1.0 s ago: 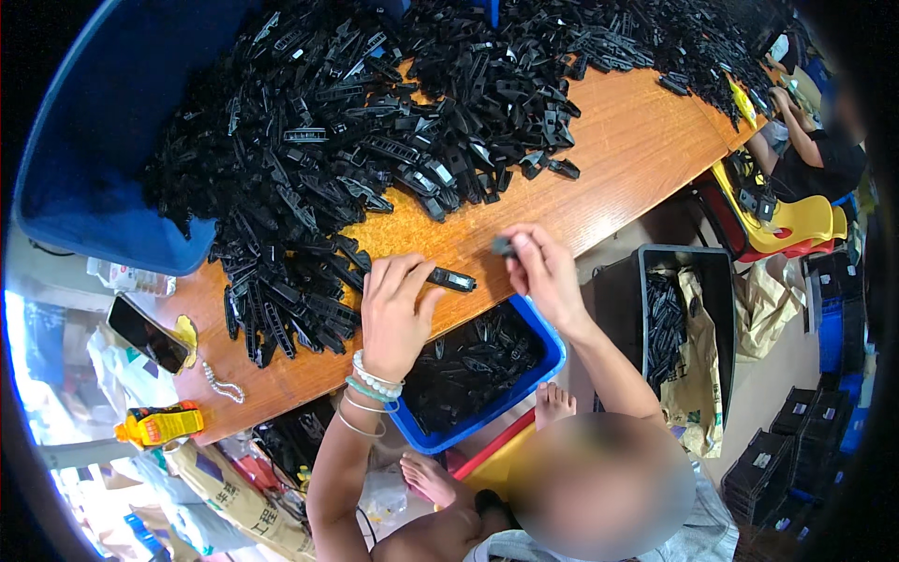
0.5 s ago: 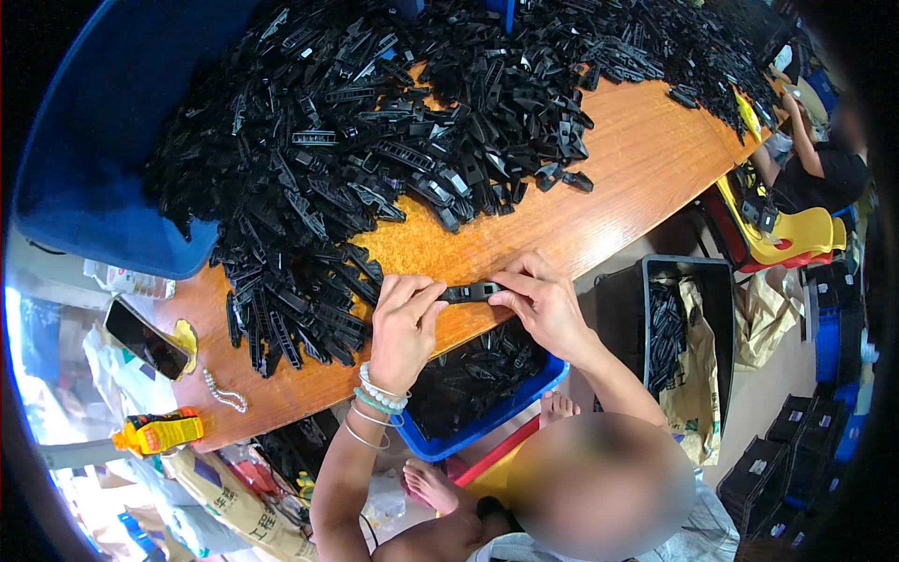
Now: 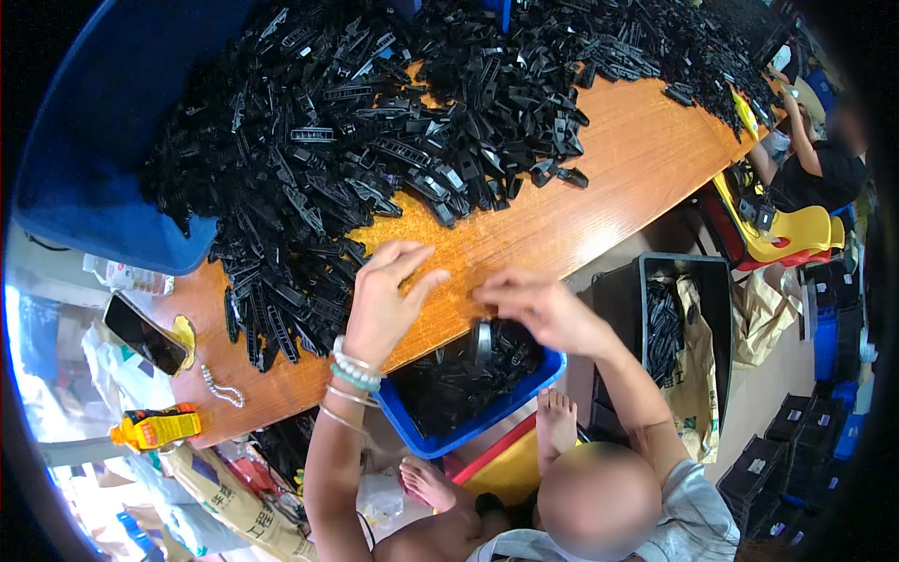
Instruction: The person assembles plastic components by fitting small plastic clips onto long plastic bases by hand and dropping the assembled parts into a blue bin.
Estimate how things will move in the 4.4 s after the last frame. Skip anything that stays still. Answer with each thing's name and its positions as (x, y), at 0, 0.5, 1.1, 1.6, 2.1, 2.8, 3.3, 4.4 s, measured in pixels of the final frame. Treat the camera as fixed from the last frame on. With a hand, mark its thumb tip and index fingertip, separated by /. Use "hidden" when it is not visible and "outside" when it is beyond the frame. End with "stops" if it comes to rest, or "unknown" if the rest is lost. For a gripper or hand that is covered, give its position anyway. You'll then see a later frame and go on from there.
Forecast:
small black plastic clip: hidden (523, 219) (481, 291) (475, 298) hidden hidden hidden hidden
long black plastic base: (435, 207) (435, 207) (435, 207) (435, 207) (443, 212) (453, 290) (458, 297) hidden
small black plastic clip: hidden hidden (484, 229) (484, 229) (484, 234) (475, 281) (474, 295) hidden
left hand: (441, 275)/(427, 249) (432, 259)/(442, 233) (433, 305)/(430, 288) (441, 310)/(440, 291) (447, 233)/(439, 211) (432, 308)/(428, 292) (438, 312)/(436, 295) (441, 236)/(466, 192)
right hand: (505, 306)/(481, 285) (524, 223)/(513, 198) (484, 305)/(476, 277) (482, 307)/(476, 283) (497, 254)/(484, 232) (477, 290)/(464, 264) (485, 308)/(471, 283) (430, 145)/(442, 126)

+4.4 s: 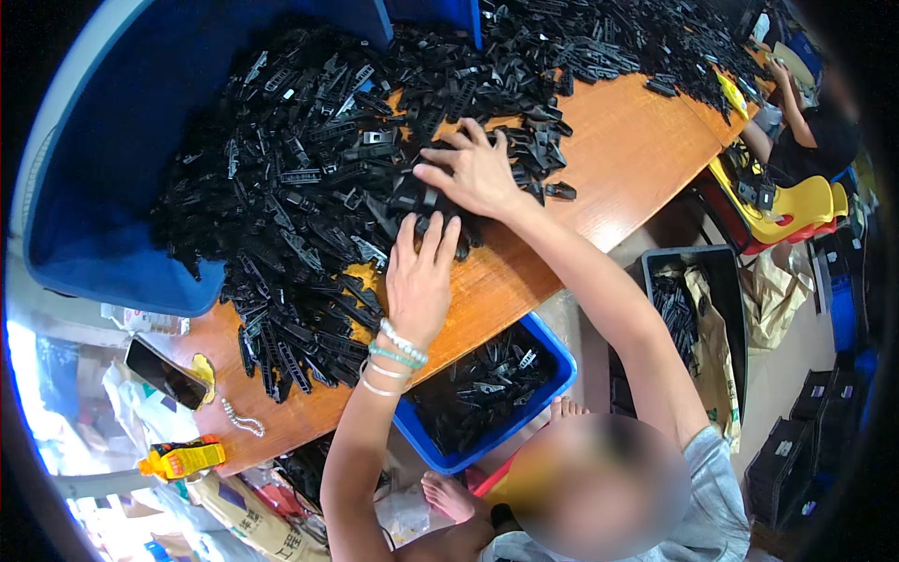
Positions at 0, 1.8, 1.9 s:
bunch of black plastic parts: (433, 200) (442, 259) (442, 259)
left hand: (435, 263)/(453, 219) (441, 363)/(442, 344) (440, 362)/(440, 343)
right hand: (417, 175)/(427, 153) (500, 354)/(489, 328) (495, 359)/(483, 333)

